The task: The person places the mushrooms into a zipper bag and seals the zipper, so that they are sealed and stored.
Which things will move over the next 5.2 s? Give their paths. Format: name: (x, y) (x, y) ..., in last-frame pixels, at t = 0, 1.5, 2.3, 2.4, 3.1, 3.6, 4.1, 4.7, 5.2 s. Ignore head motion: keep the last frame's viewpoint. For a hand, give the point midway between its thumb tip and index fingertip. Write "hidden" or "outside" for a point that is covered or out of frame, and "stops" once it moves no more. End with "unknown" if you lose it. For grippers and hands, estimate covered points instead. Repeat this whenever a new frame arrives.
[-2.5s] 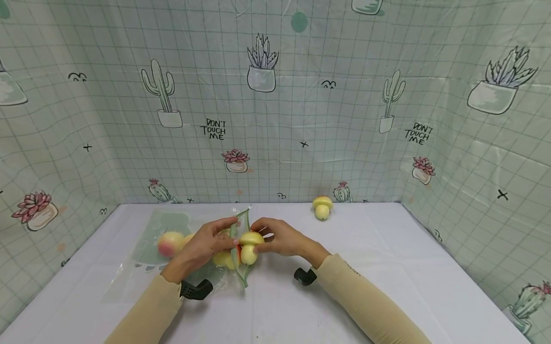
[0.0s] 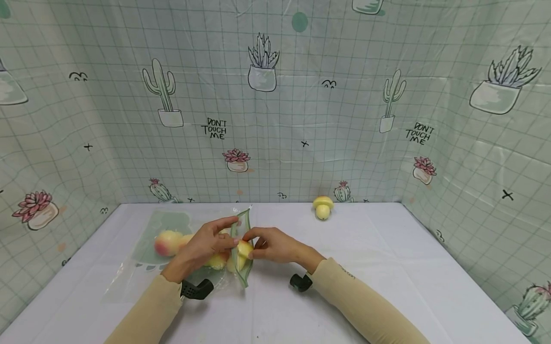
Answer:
yellow toy mushroom: (244, 253) (231, 263) stops
right hand: (248, 247) (245, 253) (246, 253) (246, 253) (261, 231) (269, 223) (280, 219) (304, 208) (318, 204)

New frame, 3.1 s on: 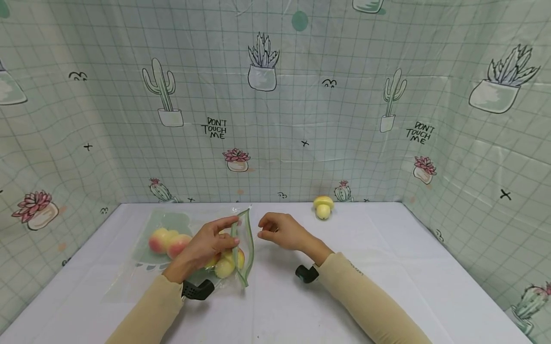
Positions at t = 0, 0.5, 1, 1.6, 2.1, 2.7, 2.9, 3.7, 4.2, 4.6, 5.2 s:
yellow toy mushroom: (323, 207) (323, 207) (323, 207) (323, 207) (322, 205) (323, 205) (323, 205) (320, 205) (319, 205) (315, 207) (301, 210)
right hand: (261, 231) (270, 223) (281, 219) (304, 208) (319, 204) (321, 203) (321, 202) (321, 204) (319, 204) (315, 205) (302, 209)

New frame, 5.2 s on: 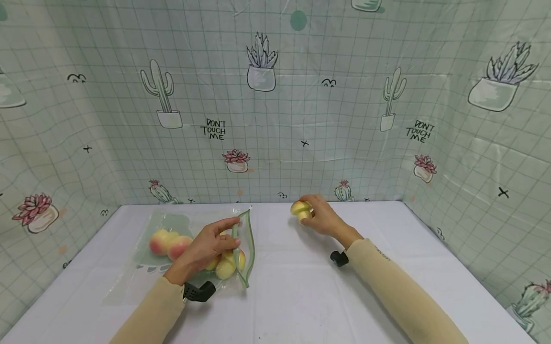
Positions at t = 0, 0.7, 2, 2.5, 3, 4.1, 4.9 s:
yellow toy mushroom: (301, 210) (287, 219) (272, 233) (269, 237) (266, 241) (258, 250) (258, 250)
right hand: (302, 209) (289, 218) (272, 233) (270, 236) (267, 239) (267, 249) (266, 246)

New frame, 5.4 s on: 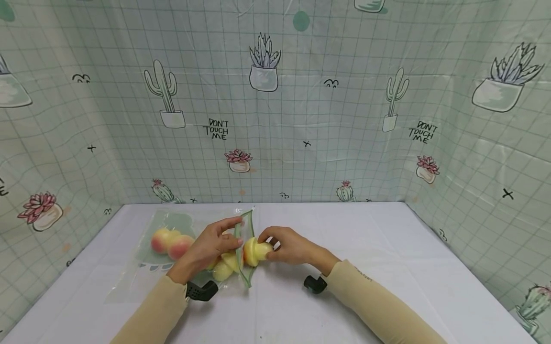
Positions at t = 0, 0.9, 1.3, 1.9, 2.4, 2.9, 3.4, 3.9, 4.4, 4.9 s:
yellow toy mushroom: (257, 251) (253, 259) (251, 261) (248, 261) (247, 262) (245, 263) (242, 263) stops
right hand: (266, 248) (260, 256) (258, 258) (256, 258) (256, 259) (255, 259) stops

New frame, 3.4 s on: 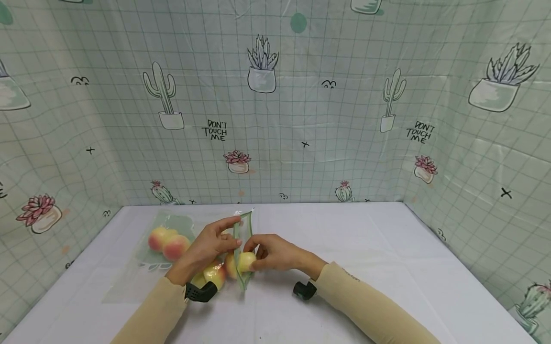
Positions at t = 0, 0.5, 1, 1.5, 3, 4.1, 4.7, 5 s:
yellow toy mushroom: (241, 264) (240, 264) (238, 263) (238, 263) (234, 262) (231, 262) stops

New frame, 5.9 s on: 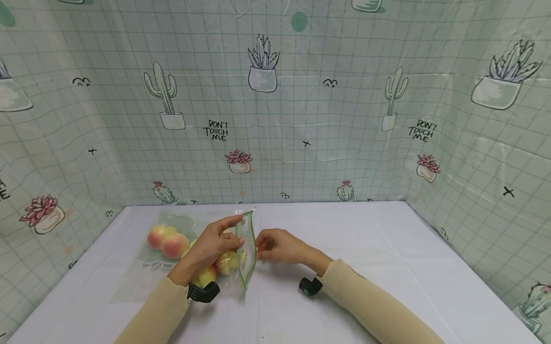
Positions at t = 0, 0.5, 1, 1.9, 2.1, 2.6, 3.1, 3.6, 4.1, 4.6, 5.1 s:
left hand: (248, 227) (249, 229) (251, 232) (250, 229) (248, 223) (248, 212) (250, 207) stops
right hand: (260, 251) (268, 248) (272, 244) (272, 240) (270, 236) (264, 223) (260, 213) (254, 212) stops

